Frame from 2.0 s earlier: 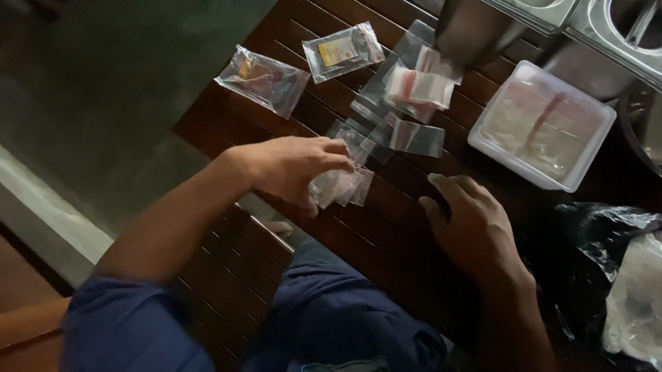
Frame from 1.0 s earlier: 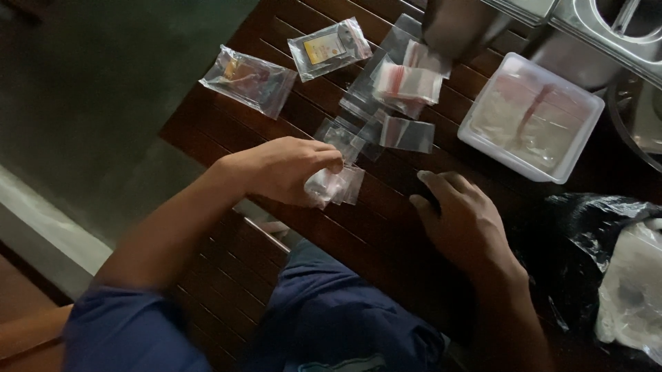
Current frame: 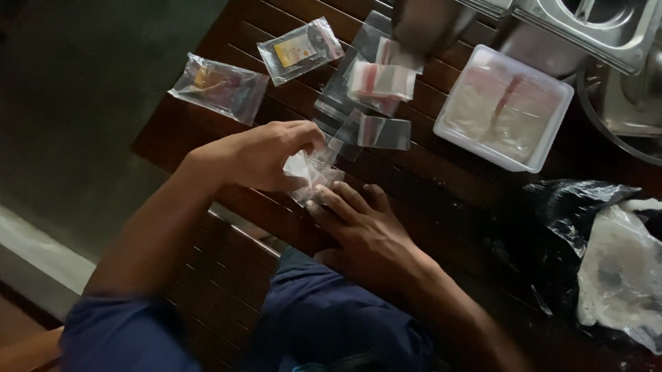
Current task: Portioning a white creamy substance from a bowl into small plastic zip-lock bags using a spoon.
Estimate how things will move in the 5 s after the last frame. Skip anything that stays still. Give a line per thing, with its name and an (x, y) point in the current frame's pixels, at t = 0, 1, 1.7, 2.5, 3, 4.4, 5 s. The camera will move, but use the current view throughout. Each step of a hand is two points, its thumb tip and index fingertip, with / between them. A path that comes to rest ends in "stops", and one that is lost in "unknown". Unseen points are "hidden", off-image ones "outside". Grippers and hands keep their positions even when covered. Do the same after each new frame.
small clear zip-lock bag: (304, 167) (353, 162) (510, 186) (511, 174) (505, 179) (495, 195) (493, 199)
left hand: (302, 184)/(317, 150) (355, 150)/(358, 143) (503, 174)/(511, 166) (515, 201)/(538, 145) (515, 204)/(534, 150) (515, 227)/(545, 173) (508, 235)/(546, 177)
right hand: (322, 256)/(310, 211) (395, 180)/(396, 167) (525, 195)/(526, 187) (529, 184)/(530, 181) (520, 178)/(523, 186) (529, 184)/(516, 204) (529, 189)/(515, 202)

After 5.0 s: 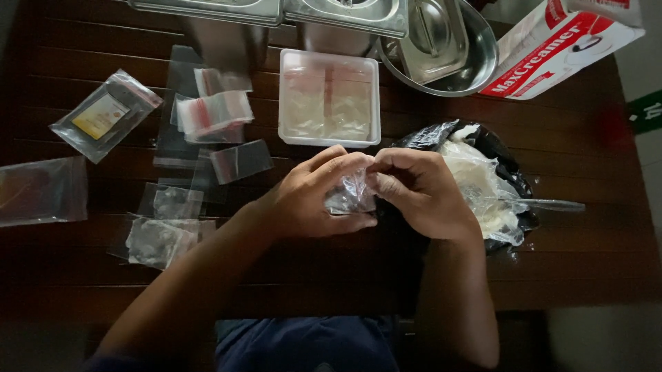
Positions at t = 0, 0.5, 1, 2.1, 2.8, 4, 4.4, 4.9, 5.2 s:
small clear zip-lock bag: (350, 193) (347, 191) (345, 192) (347, 196) (351, 181) (351, 159) (348, 164) (354, 176) (349, 181)
left hand: (376, 217)/(376, 158) (375, 208)/(376, 155) (375, 210)/(374, 155) (376, 210)/(379, 162) (375, 205)/(371, 153) (343, 168)/(334, 170) (343, 177)/(333, 187) (381, 202)/(373, 145) (374, 201)/(368, 153)
right hand: (373, 171)/(369, 185) (372, 176)/(366, 186) (366, 177)/(365, 191) (359, 186)/(364, 190) (370, 175)/(370, 183) (365, 157)/(368, 161) (367, 164)/(371, 163) (365, 169)/(369, 171) (365, 167)/(366, 171)

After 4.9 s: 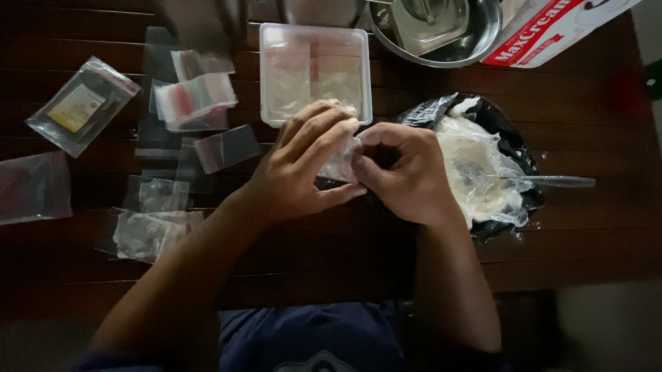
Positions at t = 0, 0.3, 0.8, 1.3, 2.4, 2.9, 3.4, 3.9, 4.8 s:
small clear zip-lock bag: (340, 160) (336, 166) (331, 169) (326, 167) (339, 172) (364, 167) (440, 166) (486, 176) (470, 160)
left hand: (371, 187)/(359, 125) (363, 186)/(353, 135) (360, 187)/(354, 144) (357, 182)/(352, 143) (360, 190)/(353, 152) (387, 185)/(374, 142) (465, 190)/(450, 140) (507, 198)/(507, 155) (487, 182)/(492, 136)
right hand: (353, 152)/(358, 154) (353, 151)/(354, 154) (349, 157)/(353, 148) (350, 161)/(349, 147) (358, 161)/(360, 132) (419, 130)/(417, 120) (584, 170)/(597, 164) (579, 181)/(622, 170) (560, 177)/(550, 176)

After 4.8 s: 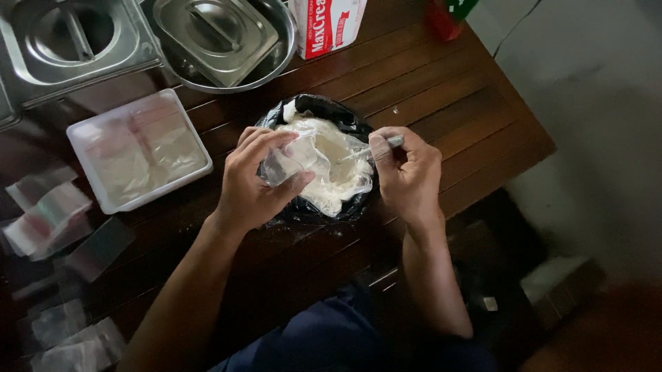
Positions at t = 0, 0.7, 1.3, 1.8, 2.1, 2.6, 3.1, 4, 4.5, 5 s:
small clear zip-lock bag: (290, 162) (297, 163) (299, 171) (299, 174) (287, 167) (272, 169) (278, 166) (284, 164) (288, 165) (284, 161)
metal spoon: (366, 151) (404, 141) (388, 143) (355, 149) (327, 160) (299, 172) (318, 166) (386, 146) (366, 144) (371, 148)
left hand: (312, 172)/(297, 134) (319, 178)/(302, 139) (325, 183)/(310, 147) (329, 179)/(311, 150) (323, 173)/(295, 143) (308, 167)/(272, 146) (313, 171)/(273, 145) (311, 168)/(287, 137) (308, 173)/(294, 146) (306, 168)/(290, 138)
right hand: (374, 137)/(371, 139) (437, 120)/(427, 122) (423, 117)/(411, 118) (382, 122)/(372, 120) (334, 143)/(330, 134) (299, 174)/(297, 162) (340, 168)/(341, 158) (416, 127)/(410, 128) (383, 132)/(379, 129) (393, 132)/(385, 130)

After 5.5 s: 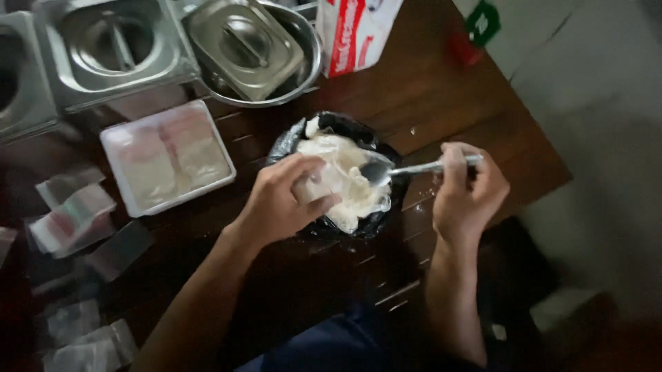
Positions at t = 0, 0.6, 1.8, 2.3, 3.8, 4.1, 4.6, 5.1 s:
small clear zip-lock bag: (318, 184) (320, 191) (313, 190) (313, 187) (318, 187) (317, 186) (321, 189) (325, 196)
metal spoon: (418, 168) (413, 167) (346, 186) (362, 183) (400, 168) (407, 164) (425, 159) (416, 167)
left hand: (338, 197)/(328, 164) (341, 202)/(332, 170) (347, 195)/(317, 166) (338, 191)/(309, 163) (340, 194)/(327, 163) (342, 195)/(327, 165) (340, 200)/(331, 169) (347, 209)/(338, 177)
right hand: (451, 146)/(442, 148) (454, 144)/(442, 141) (359, 177)/(355, 166) (396, 175)/(389, 168) (423, 139)/(413, 142) (438, 136)/(426, 138) (466, 135)/(453, 131) (457, 136)/(442, 134)

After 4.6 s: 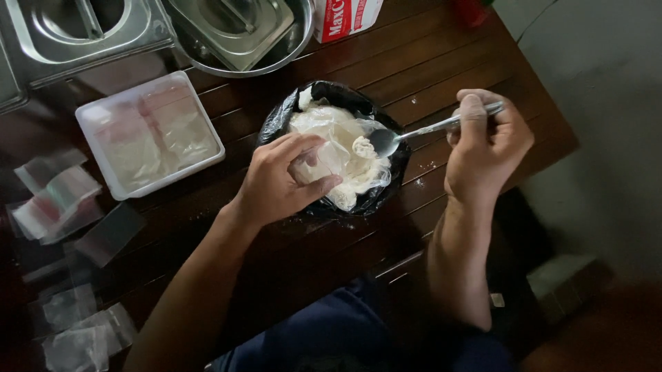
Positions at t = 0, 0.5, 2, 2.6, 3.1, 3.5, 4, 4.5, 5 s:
small clear zip-lock bag: (316, 164) (320, 172) (282, 157) (282, 154) (282, 154) (284, 153) (289, 159) (278, 162) (175, 200)
metal spoon: (427, 129) (417, 137) (283, 140) (342, 119) (418, 111) (380, 128) (381, 134) (386, 136) (386, 136)
left hand: (336, 176)/(325, 143) (343, 185)/(333, 151) (305, 150)/(273, 136) (310, 150)/(273, 136) (305, 147)/(277, 140) (307, 146)/(278, 137) (311, 151)/(287, 146) (304, 156)/(275, 149) (190, 177)/(173, 177)
right hand: (472, 100)/(458, 97) (463, 101)/(446, 100) (286, 151)/(278, 119) (371, 97)/(366, 83) (460, 79)/(446, 79) (403, 103)/(397, 106) (404, 123)/(429, 89) (297, 176)/(291, 143) (189, 189)/(182, 195)

